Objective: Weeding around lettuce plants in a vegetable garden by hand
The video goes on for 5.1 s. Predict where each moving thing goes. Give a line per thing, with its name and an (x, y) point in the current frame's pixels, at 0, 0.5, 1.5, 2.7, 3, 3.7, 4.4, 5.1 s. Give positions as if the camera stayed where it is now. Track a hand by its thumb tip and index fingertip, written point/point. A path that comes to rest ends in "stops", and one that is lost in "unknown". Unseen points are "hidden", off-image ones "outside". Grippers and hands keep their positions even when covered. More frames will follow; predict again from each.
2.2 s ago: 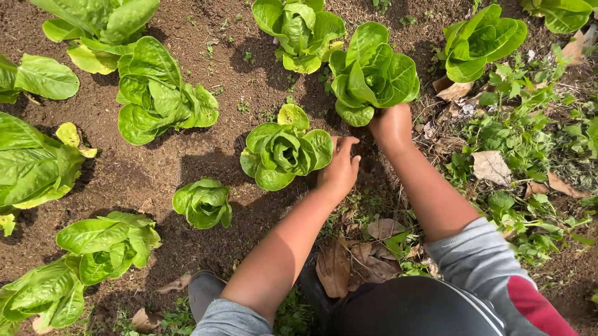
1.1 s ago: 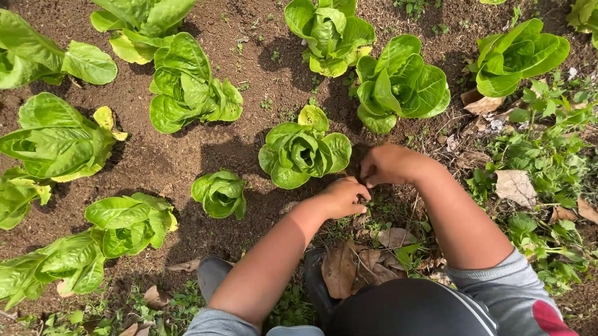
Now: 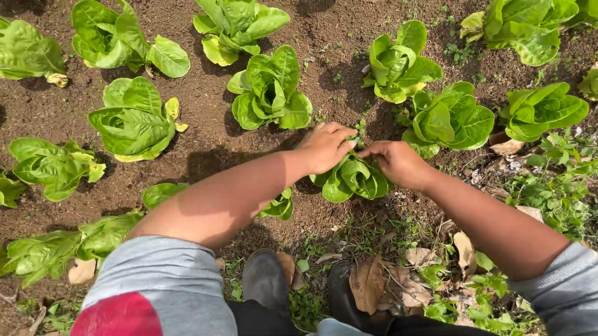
left hand: (348, 143)/(353, 134) (345, 164)/(351, 157) (341, 175)/(348, 163) (347, 176)/(348, 171) (343, 176)/(350, 165) (350, 178)/(356, 163) (347, 178)/(355, 165) (348, 174)/(355, 164)
right hand: (380, 157)/(362, 154) (364, 120)/(362, 117) (384, 156)/(384, 154) (360, 135)/(366, 126) (389, 160)/(392, 160) (359, 112)/(365, 98) (355, 106)/(356, 101) (340, 104)/(342, 96)

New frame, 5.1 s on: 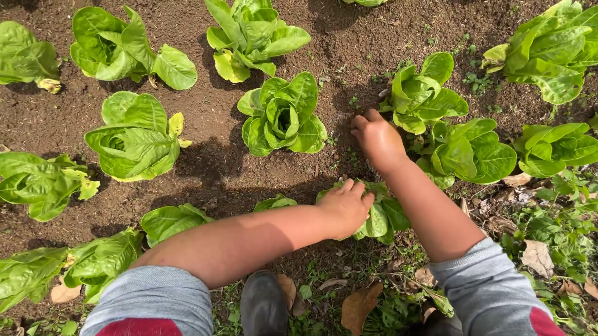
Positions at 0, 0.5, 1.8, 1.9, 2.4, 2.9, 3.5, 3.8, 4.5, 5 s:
left hand: (364, 210)/(370, 198) (367, 209)/(370, 194) (351, 166)/(351, 166) (358, 166)/(363, 167) (361, 162)/(359, 154) (325, 168)/(321, 162) (326, 175)/(329, 172) (299, 208)/(302, 204) (310, 231)/(305, 226) (331, 170)/(332, 166)
right hand: (355, 131)/(358, 123) (380, 134)/(379, 134) (360, 226)/(356, 207) (363, 230)/(356, 208) (361, 228)/(355, 209) (359, 227)/(357, 208) (355, 225)/(353, 206) (354, 225)/(353, 205) (351, 224)/(351, 204) (352, 150)/(352, 154)

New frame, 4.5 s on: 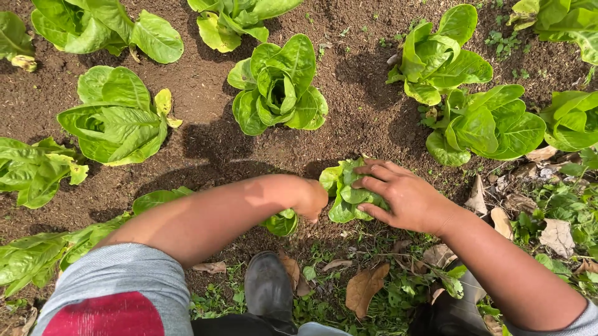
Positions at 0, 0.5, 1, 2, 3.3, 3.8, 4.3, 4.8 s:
left hand: (312, 214)/(307, 208) (333, 148)/(334, 144) (317, 123)/(294, 77) (311, 134)/(283, 92) (340, 59)/(347, 27) (352, 42)/(352, 41) (356, 59)/(352, 47) (337, 92)/(331, 78)
right hand: (355, 207)/(354, 185) (355, 126)/(355, 130) (333, 93)/(332, 92) (320, 96)/(321, 91) (364, 55)/(364, 39) (378, 42)/(375, 34) (363, 44)/(365, 27) (355, 66)/(356, 56)

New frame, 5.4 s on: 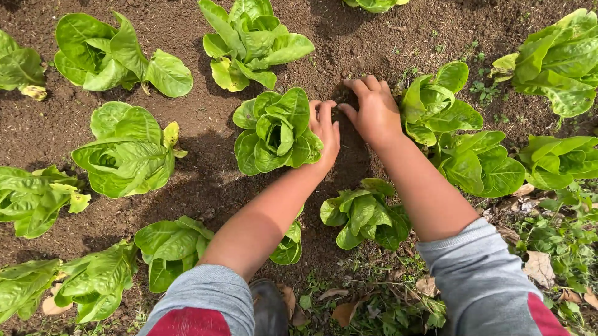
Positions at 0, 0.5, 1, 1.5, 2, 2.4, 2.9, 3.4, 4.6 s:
left hand: (336, 122)/(334, 105) (332, 111)/(323, 108) (333, 113)/(330, 118) (346, 136)/(346, 109) (342, 161)/(338, 152) (349, 169)/(345, 151) (332, 202)/(336, 196) (356, 254)/(345, 232) (435, 217)/(432, 209)
right hand: (347, 107)/(348, 92) (350, 89)/(354, 76) (353, 100)/(352, 89) (357, 129)/(351, 113) (379, 155)/(368, 150) (365, 158)/(357, 154) (403, 194)/(389, 186) (432, 231)/(410, 226) (483, 225)/(473, 221)

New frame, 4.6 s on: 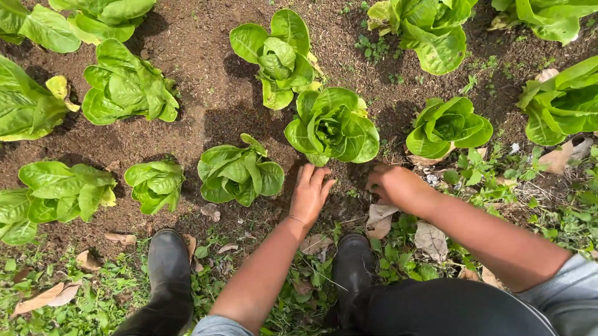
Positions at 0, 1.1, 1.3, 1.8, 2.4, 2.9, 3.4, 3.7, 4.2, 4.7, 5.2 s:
broad pale beige dry leaf: (431, 240) (431, 240) (431, 240) (431, 240) (431, 240) (506, 280) (445, 258) stops
curled tan dry leaf: (379, 218) (379, 218) (379, 218) (379, 218) (379, 218) (404, 249) (451, 262) (458, 266) (422, 227) stops
left hand: (331, 181)/(329, 174) (342, 190)/(344, 187) (335, 202)/(336, 198) (361, 178)/(364, 166) (368, 170)/(372, 166) (400, 234)/(404, 234) (417, 241)/(428, 209) (443, 266)/(445, 238) (372, 193)/(374, 174) (377, 189)/(380, 183) (358, 171)/(355, 166)
right hand: (377, 193)/(370, 188) (352, 183)/(367, 179) (349, 172)/(353, 171) (383, 158)/(379, 143) (387, 159)/(386, 144) (481, 241)/(476, 217) (456, 205)/(462, 193) (517, 240)/(524, 231) (381, 178)/(378, 163) (435, 186)/(435, 180) (400, 176)/(402, 174)

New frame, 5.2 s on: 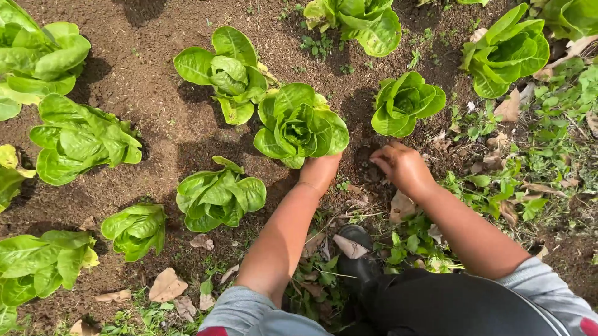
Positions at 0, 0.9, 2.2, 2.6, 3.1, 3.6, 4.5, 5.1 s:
small flat oval tan leaf: hidden (350, 130) (320, 118) (376, 159) stops
left hand: (334, 166)/(330, 163) (336, 182)/(338, 179) (328, 152)/(321, 147) (335, 144)/(328, 135) (335, 111)/(335, 110) (353, 144)/(352, 140) (370, 171)/(371, 165) (285, 165)/(281, 169)
right hand: (373, 162)/(375, 159) (380, 159)/(380, 155) (363, 162)/(362, 160) (348, 122)/(351, 119) (363, 121)/(360, 101) (348, 105)/(350, 103) (354, 146)/(356, 140) (348, 139)/(349, 139)

